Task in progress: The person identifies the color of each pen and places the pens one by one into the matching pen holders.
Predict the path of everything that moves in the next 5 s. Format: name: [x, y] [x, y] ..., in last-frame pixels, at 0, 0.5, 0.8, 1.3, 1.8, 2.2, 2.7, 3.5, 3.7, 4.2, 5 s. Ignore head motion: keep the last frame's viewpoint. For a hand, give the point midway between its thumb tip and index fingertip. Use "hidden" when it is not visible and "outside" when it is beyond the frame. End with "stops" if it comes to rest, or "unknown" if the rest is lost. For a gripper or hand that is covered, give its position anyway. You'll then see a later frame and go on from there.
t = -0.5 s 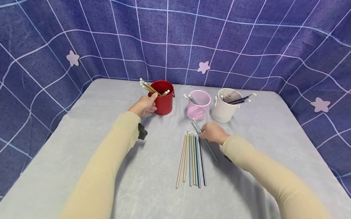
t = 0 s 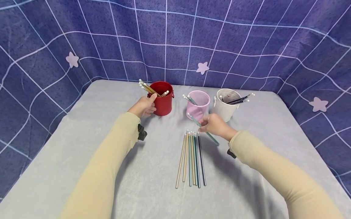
teal pencil: [203, 130] [205, 108] [213, 96] [217, 86] [207, 95] [203, 95] [199, 99] [193, 102] [193, 102] hidden hidden
right hand: [196, 129] [200, 110] [207, 97] [210, 88] [201, 98] [198, 99] [196, 104] [198, 103] [196, 110] [200, 138] [198, 145]

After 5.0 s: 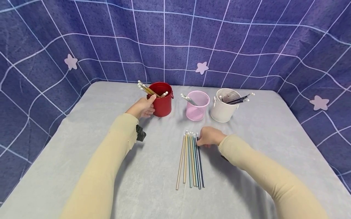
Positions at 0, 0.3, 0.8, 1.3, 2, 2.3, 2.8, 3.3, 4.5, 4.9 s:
dark navy pencil: [200, 160] [201, 160] [203, 153] [205, 127] [217, 97] [220, 87] [242, 78] [248, 82] [233, 94] [228, 96]
right hand: [198, 145] [198, 146] [194, 142] [199, 119] [213, 93] [217, 83] [240, 75] [248, 79] [230, 95] [225, 100]

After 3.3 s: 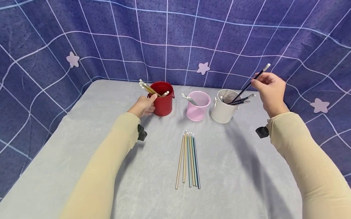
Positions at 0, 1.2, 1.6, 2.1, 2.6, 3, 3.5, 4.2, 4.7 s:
dark navy pencil: [250, 83] [234, 95] [229, 96] [228, 97] [222, 97] stops
dark blue pencil: [196, 161] [196, 161] [196, 161] [196, 161] [196, 161] [196, 161] [196, 161] [195, 160] [198, 148]
right hand: [250, 80] [231, 96] [226, 101] [225, 101] [225, 100] [204, 119] [196, 146] [192, 149] [189, 141]

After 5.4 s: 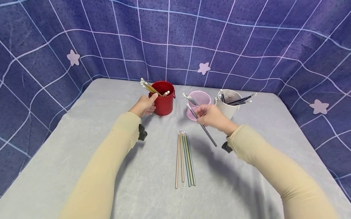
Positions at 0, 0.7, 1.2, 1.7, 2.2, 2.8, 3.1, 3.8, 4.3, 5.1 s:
dark blue pencil: [202, 125] [220, 84] [252, 78] [245, 87] [243, 90] [243, 94] [242, 97] [235, 101] hidden hidden
right hand: [193, 119] [217, 80] [251, 74] [244, 85] [241, 89] [238, 96] [237, 99] [240, 96] [230, 99] [192, 145]

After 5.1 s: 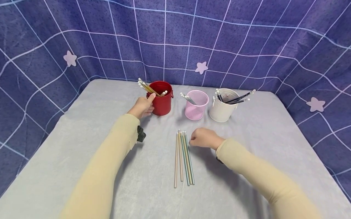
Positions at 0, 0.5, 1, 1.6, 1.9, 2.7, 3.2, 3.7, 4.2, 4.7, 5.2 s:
teal pencil: [189, 158] [189, 158] [195, 134] [203, 106] [209, 93] [217, 73] [218, 77] [203, 91] [199, 97] [197, 99] [192, 101]
right hand: [190, 144] [186, 148] [189, 131] [199, 101] [206, 87] [216, 72] [216, 76] [201, 91] [196, 97] [195, 99] [196, 101]

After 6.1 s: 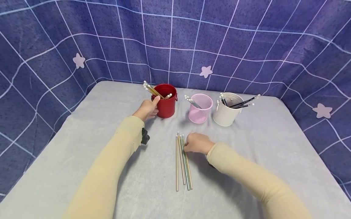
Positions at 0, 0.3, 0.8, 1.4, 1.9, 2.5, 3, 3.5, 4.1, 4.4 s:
gold pencil: [188, 162] [187, 162] [192, 147] [195, 109] [190, 86] [181, 83] [178, 84] [175, 91] [170, 93] [168, 95]
right hand: [186, 149] [185, 151] [185, 141] [192, 108] [188, 86] [180, 81] [175, 83] [171, 92] [166, 94] [162, 96]

